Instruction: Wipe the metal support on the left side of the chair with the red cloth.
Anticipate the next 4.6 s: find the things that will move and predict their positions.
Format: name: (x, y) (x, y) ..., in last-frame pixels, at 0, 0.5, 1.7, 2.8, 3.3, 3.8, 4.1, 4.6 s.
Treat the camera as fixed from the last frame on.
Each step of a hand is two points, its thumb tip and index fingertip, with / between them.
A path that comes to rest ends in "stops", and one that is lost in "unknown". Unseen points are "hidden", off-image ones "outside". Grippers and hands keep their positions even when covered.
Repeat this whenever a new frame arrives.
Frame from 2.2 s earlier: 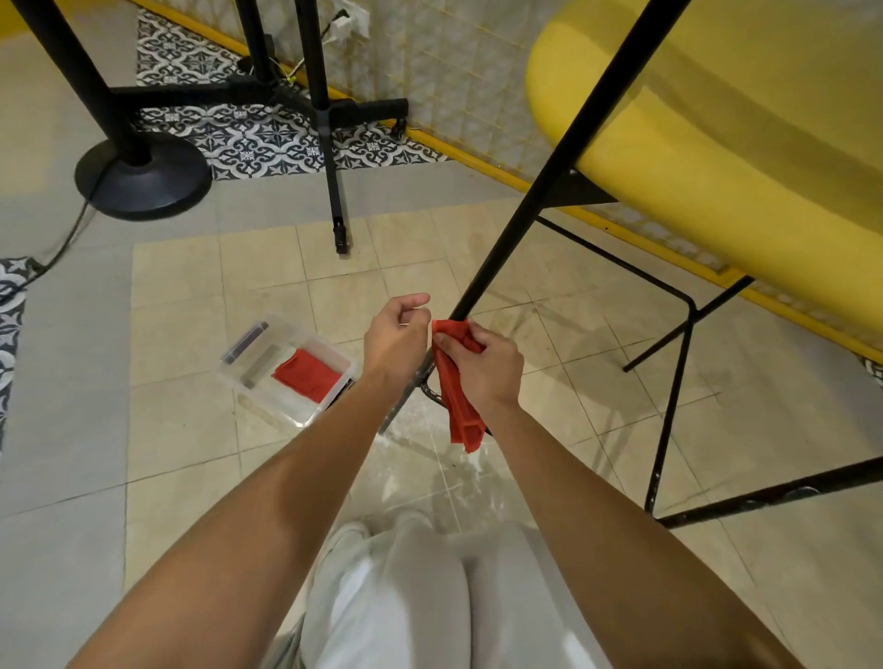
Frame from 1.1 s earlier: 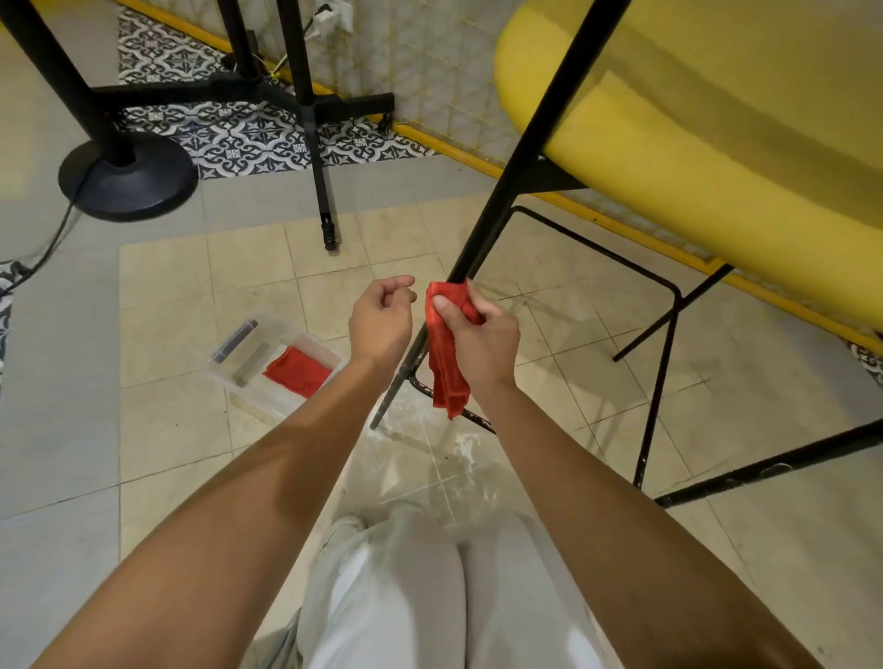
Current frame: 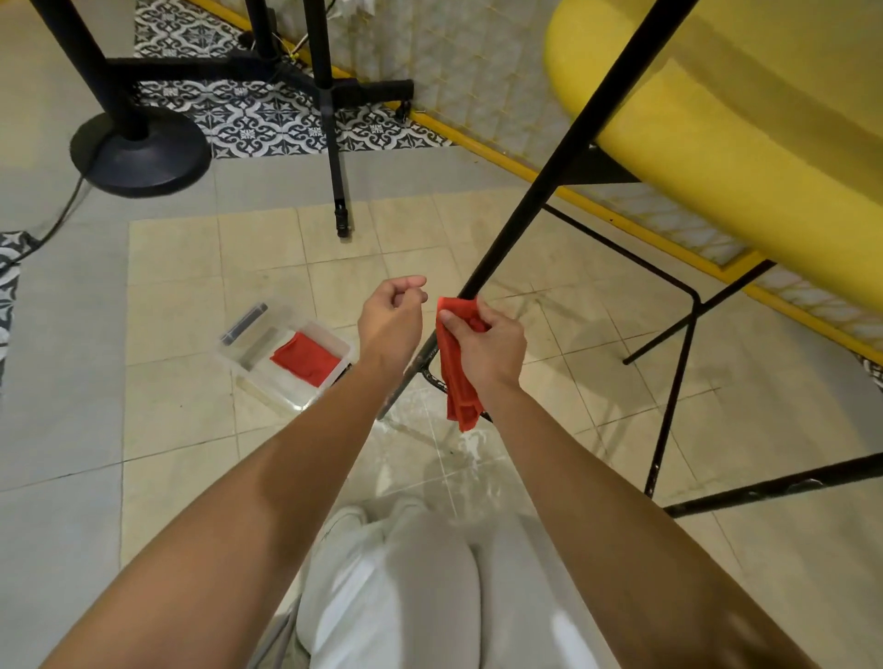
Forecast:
red cloth: (457, 360) (430, 392) (438, 399) (433, 353) (436, 366) (412, 394) stops
left hand: (414, 294)/(426, 281) (394, 320)/(405, 309) (442, 369)/(420, 367) (426, 319)/(430, 311) (422, 337)/(429, 312) (401, 362)/(409, 345) (403, 362)/(410, 345) (407, 374)/(405, 352)
right hand: (439, 306)/(467, 294) (419, 344)/(427, 341) (436, 396)/(468, 335) (457, 337)/(447, 308) (456, 350)/(450, 318) (445, 369)/(439, 339) stops

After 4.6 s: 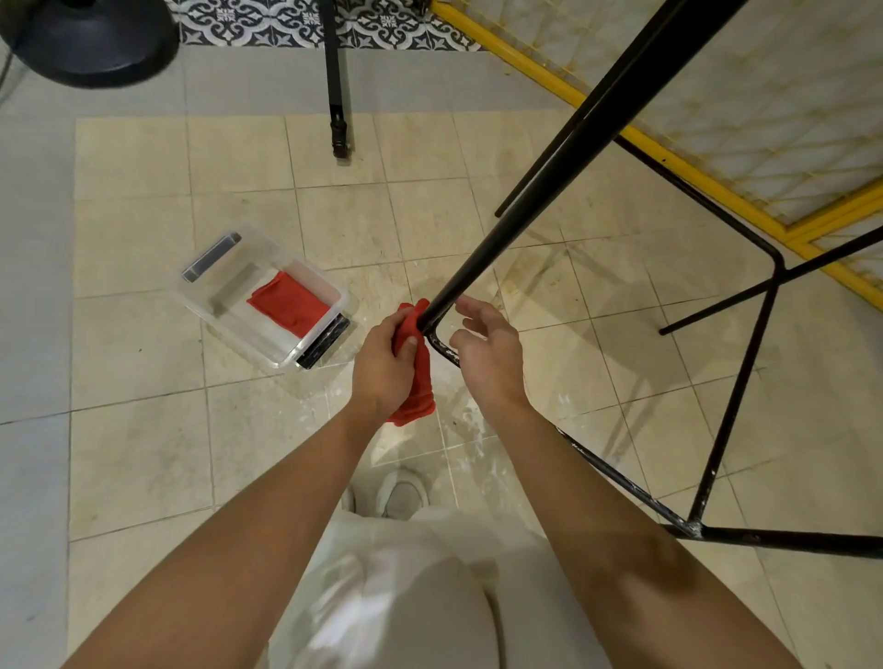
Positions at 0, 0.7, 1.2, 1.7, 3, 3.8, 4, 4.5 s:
red cloth: (417, 363) (414, 365) (417, 364) (416, 361) (460, 367) (480, 348) (466, 335) (465, 351)
left hand: (409, 336)/(408, 306) (407, 339)/(404, 315) (403, 335)/(404, 299) (405, 337)/(408, 303) (447, 329)/(443, 337) (401, 319)/(395, 299) (402, 317)/(394, 297) (411, 317)/(403, 300)
right hand: (455, 337)/(450, 295) (467, 340)/(457, 304) (461, 341)/(453, 305) (455, 345)/(443, 307) (477, 324)/(485, 313) (465, 311)/(491, 296) (450, 287)/(463, 275) (441, 307)/(441, 298)

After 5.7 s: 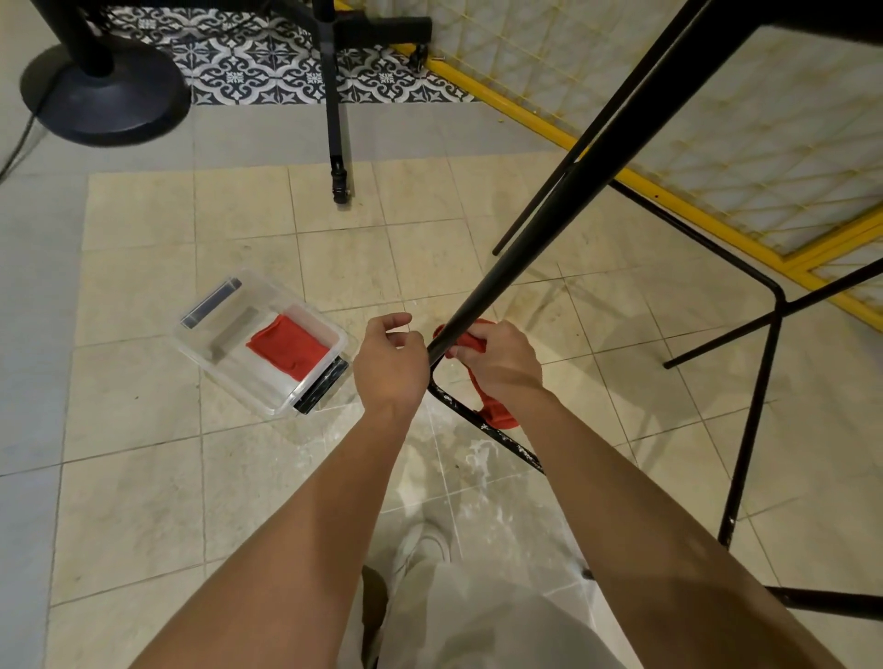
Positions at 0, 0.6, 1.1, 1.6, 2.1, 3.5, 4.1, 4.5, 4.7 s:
red cloth: (476, 367) (457, 367) (440, 389) (438, 398) (442, 395) (455, 403) (466, 392) (470, 366) (462, 382)
left hand: (408, 333)/(408, 313) (401, 335)/(405, 312) (395, 342)/(400, 318) (401, 350)/(407, 329) (406, 360)/(414, 336) (399, 368)/(407, 345) (392, 355)/(400, 331) stops
right hand: (452, 342)/(451, 328) (433, 354)/(430, 349) (430, 392)/(431, 385) (433, 399)/(433, 393) (428, 387)/(430, 380) (448, 404)/(452, 400) (442, 346)/(444, 337) (447, 321)/(451, 318) (439, 349)/(436, 344)

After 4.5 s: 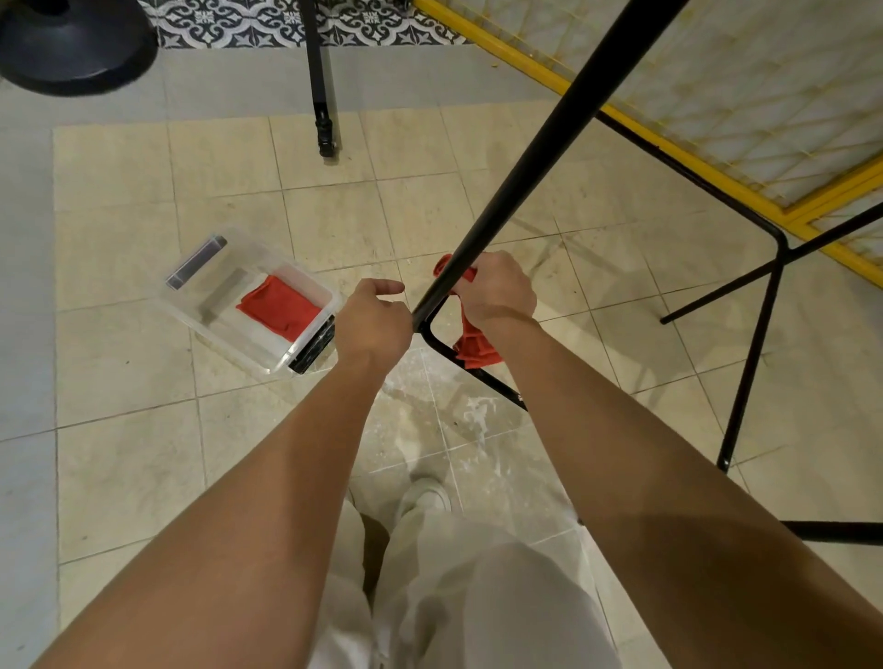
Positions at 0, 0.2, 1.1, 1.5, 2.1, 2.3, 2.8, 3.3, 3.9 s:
red cloth: (469, 317) (461, 333) (420, 385) (380, 379) (391, 360) (398, 352) (397, 364) (392, 368) (384, 377)
left hand: (392, 305)/(398, 283) (393, 304)/(398, 282) (396, 340)/(400, 344) (363, 358)/(322, 338) (377, 348)/(367, 318) (394, 343)/(393, 318) (385, 349)/(388, 330) (378, 352)/(386, 337) (371, 360)/(380, 350)
right hand: (444, 270)/(448, 268) (437, 300)/(433, 295) (395, 380)/(383, 334) (388, 377)/(378, 358) (403, 383)/(417, 351) (392, 372)/(403, 357) (407, 347)/(402, 345) (407, 345)/(402, 344) (408, 348)/(409, 356)

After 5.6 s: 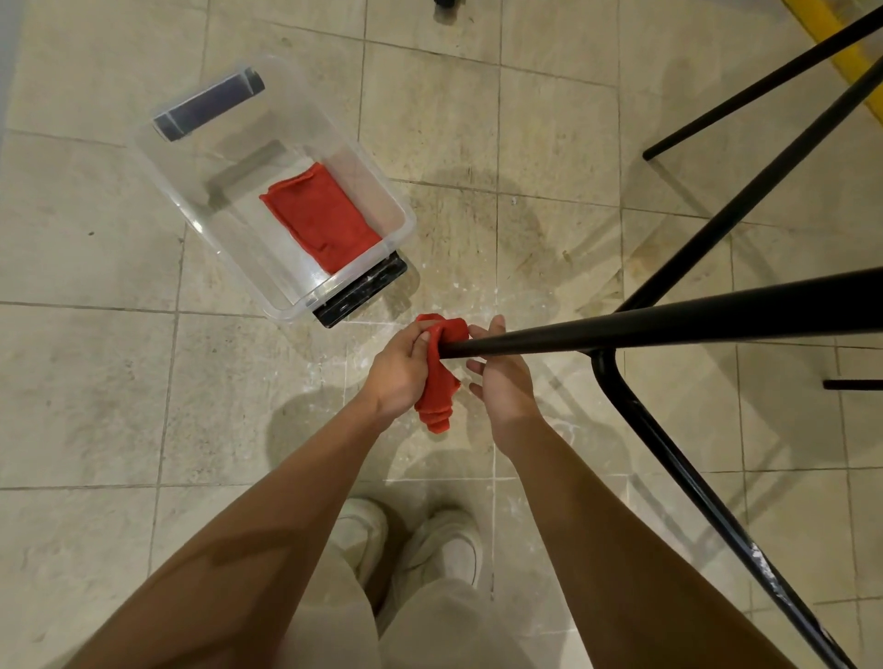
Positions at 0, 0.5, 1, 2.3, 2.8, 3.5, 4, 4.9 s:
red cloth: (437, 370) (443, 369) (433, 371) (497, 373) (541, 494) (720, 467) (662, 403) (737, 477)
left hand: (426, 327)/(447, 323) (432, 333)/(453, 327) (426, 325)/(444, 323) (485, 327)/(511, 296) (572, 490)/(610, 430) (732, 490)/(743, 429) (669, 416)/(674, 387) (759, 489)/(743, 456)

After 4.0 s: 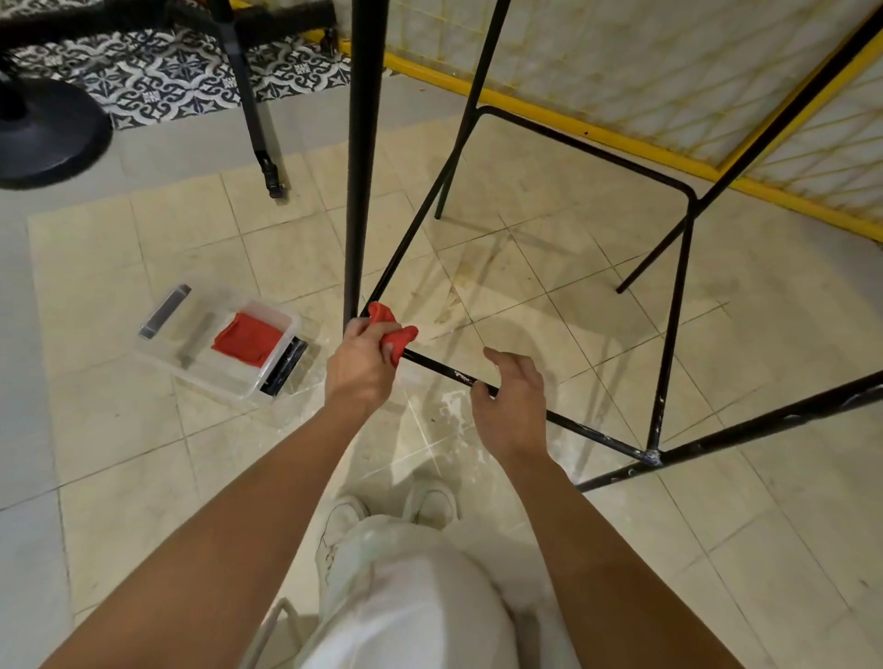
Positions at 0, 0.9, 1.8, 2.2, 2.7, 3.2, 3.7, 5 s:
red cloth: (392, 335) (430, 348) (501, 388) (460, 361) (485, 380) (402, 336) (481, 373) (485, 378)
left hand: (390, 338)/(400, 328) (431, 347)/(438, 340) (501, 385)/(510, 371) (453, 355)/(463, 347) (486, 371)/(491, 362) (404, 336)/(406, 328) (478, 373)/(484, 361) (478, 376)/(491, 370)
right hand: (480, 379)/(484, 346) (501, 382)/(506, 356) (531, 375)/(536, 354) (524, 379)/(528, 358) (528, 374)/(533, 354) (520, 373)/(524, 354) (508, 369)/(513, 350) (555, 374)/(557, 358)

